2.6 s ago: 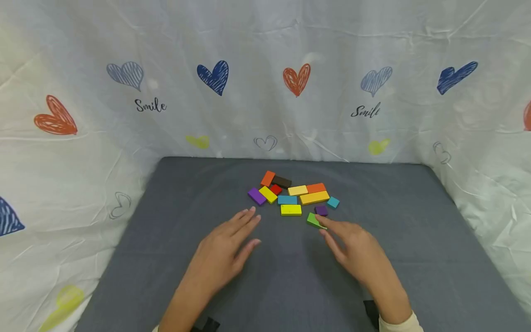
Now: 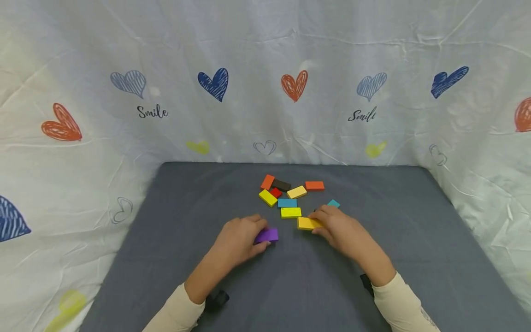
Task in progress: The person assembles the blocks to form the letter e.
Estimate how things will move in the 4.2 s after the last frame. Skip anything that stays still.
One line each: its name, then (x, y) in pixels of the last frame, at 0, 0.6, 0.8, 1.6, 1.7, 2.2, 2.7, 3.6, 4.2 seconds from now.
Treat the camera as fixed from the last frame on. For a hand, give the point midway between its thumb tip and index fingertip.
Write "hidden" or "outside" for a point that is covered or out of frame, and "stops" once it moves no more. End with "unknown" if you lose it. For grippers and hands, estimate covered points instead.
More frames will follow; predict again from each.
purple rectangular block: (267, 235) (270, 250) (273, 249) (277, 244) stops
long golden-yellow block: (310, 224) (305, 249) stops
left hand: (265, 238) (268, 253) (270, 253) (276, 247) (276, 247) (287, 257) (298, 262) stops
right hand: (310, 228) (303, 252) (301, 252) (298, 249) (298, 249) (298, 250) (297, 249) (317, 227) (317, 216)

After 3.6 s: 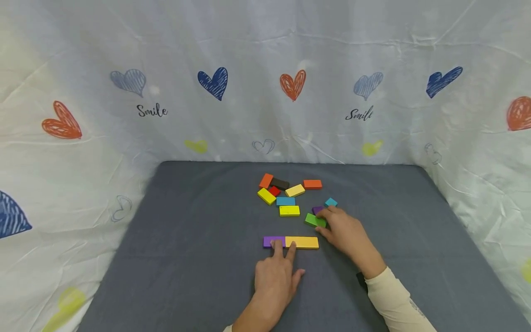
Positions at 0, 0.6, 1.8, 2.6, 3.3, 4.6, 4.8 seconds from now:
right hand: (316, 224) (315, 214) (314, 227) (313, 231) (311, 221) (288, 213) (288, 213)

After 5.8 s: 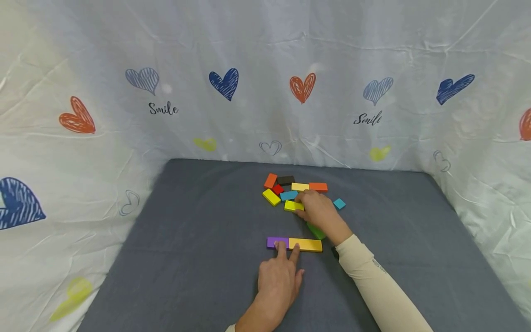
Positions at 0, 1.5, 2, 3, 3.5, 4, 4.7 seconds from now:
right hand: (294, 209) (297, 219) (299, 220) (301, 212) (315, 192) (318, 184) (318, 185)

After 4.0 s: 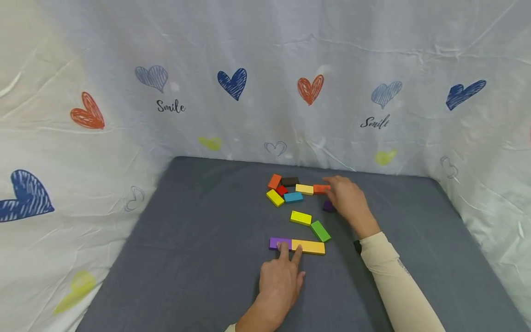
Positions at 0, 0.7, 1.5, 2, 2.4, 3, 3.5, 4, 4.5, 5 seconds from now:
orange block: (322, 189) (321, 189) (322, 189) (323, 188) (327, 187) (315, 189) (300, 198) (288, 207) (282, 211) (280, 214)
right hand: (323, 186) (322, 187) (322, 189) (323, 189) (328, 188) (317, 190) (302, 200) (289, 208) (282, 212) (280, 214)

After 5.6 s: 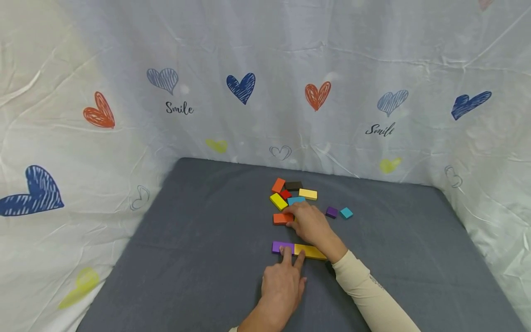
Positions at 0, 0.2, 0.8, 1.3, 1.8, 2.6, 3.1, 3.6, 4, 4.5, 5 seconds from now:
bright yellow block: (279, 201) (279, 201) (279, 201) (279, 201) (279, 201) (278, 201) (278, 199) (278, 198) (278, 197) (271, 200) (265, 206)
right hand: (283, 220) (283, 221) (283, 222) (289, 207) (287, 197) (277, 203) (279, 207) (278, 200) (278, 198) (271, 201) (265, 207)

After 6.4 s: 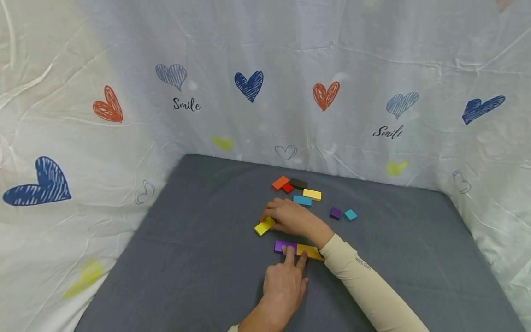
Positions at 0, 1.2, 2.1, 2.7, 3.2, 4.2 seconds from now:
left hand: (306, 268) (307, 268) (307, 268) (306, 269) (307, 256) (300, 197)
right hand: (263, 227) (271, 222) (320, 236) (331, 261) stops

